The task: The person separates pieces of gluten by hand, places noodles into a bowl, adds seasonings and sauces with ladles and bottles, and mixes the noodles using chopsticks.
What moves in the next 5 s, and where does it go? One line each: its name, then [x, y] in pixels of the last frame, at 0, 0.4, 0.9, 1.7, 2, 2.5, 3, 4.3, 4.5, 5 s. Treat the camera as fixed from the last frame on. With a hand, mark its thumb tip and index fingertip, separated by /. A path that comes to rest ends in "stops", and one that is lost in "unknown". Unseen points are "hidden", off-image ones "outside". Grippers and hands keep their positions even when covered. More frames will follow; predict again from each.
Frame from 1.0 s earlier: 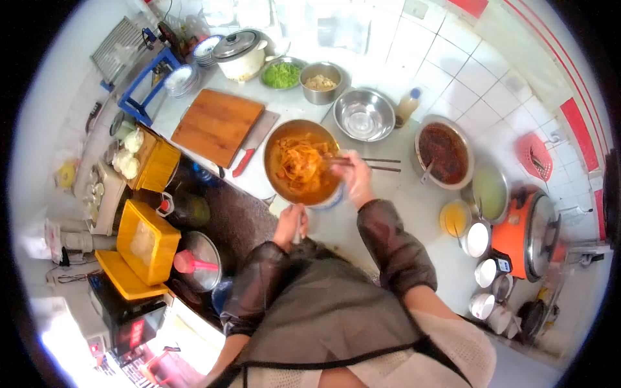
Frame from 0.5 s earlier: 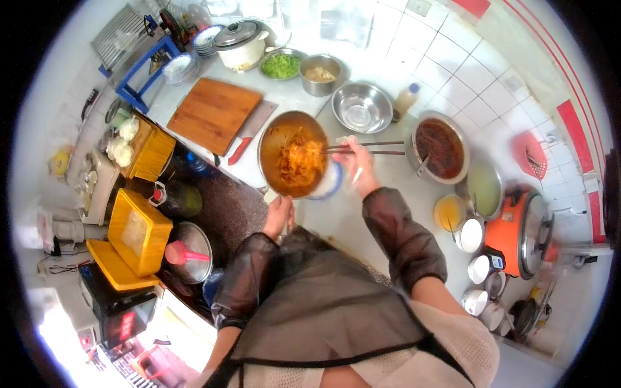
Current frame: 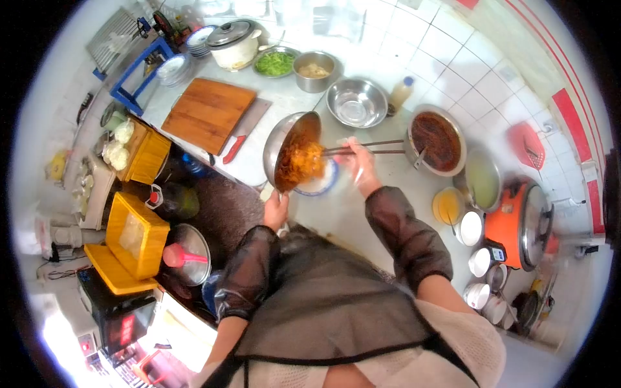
metal mixing pan with handle: [292, 151] [292, 151] [284, 150] [279, 148] [292, 150] [346, 94] [359, 97] stops
pair of long dark chopsticks: [361, 148] [367, 154] [324, 135] [331, 122] [353, 163] [393, 188] [361, 157] [361, 165] [364, 165] [361, 140]
blue-rimmed serving bowl: [317, 175] [317, 175] [317, 175] [317, 175] [317, 175] [317, 175] [317, 175] [300, 166] [299, 167] [293, 166]
left hand: [286, 194]/[283, 192] [288, 192]/[284, 191] [285, 194]/[282, 190] [281, 196]/[278, 197] [287, 195]/[283, 192] [335, 115]/[334, 123] [304, 111]/[305, 112] [296, 189]/[294, 179] [294, 192]/[293, 181] [283, 194]/[283, 179]
right hand: [355, 140]/[345, 143] [359, 145]/[351, 150] [313, 143]/[311, 142] [318, 122]/[320, 129] [342, 153]/[337, 156] [392, 179]/[383, 181] [353, 146]/[347, 149] [354, 159]/[348, 161] [359, 160]/[352, 161] [362, 128]/[353, 131]

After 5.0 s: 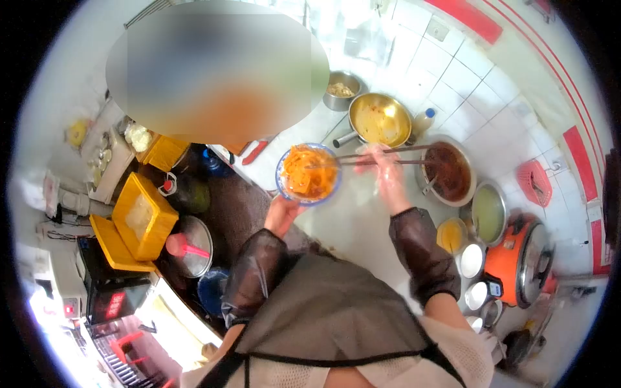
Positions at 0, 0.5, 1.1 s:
pair of long dark chopsticks: [374, 159] [274, 110] hidden
blue-rimmed serving bowl: [309, 175] [292, 178] [271, 197]
orange sauced noodles: [309, 173] [293, 177] [272, 195]
left hand: [295, 200]/[297, 187] [278, 202]/[282, 190] [268, 225]/[269, 211]
right hand: [376, 147]/[368, 150] [259, 117]/[263, 123] [381, 98]/[377, 97]

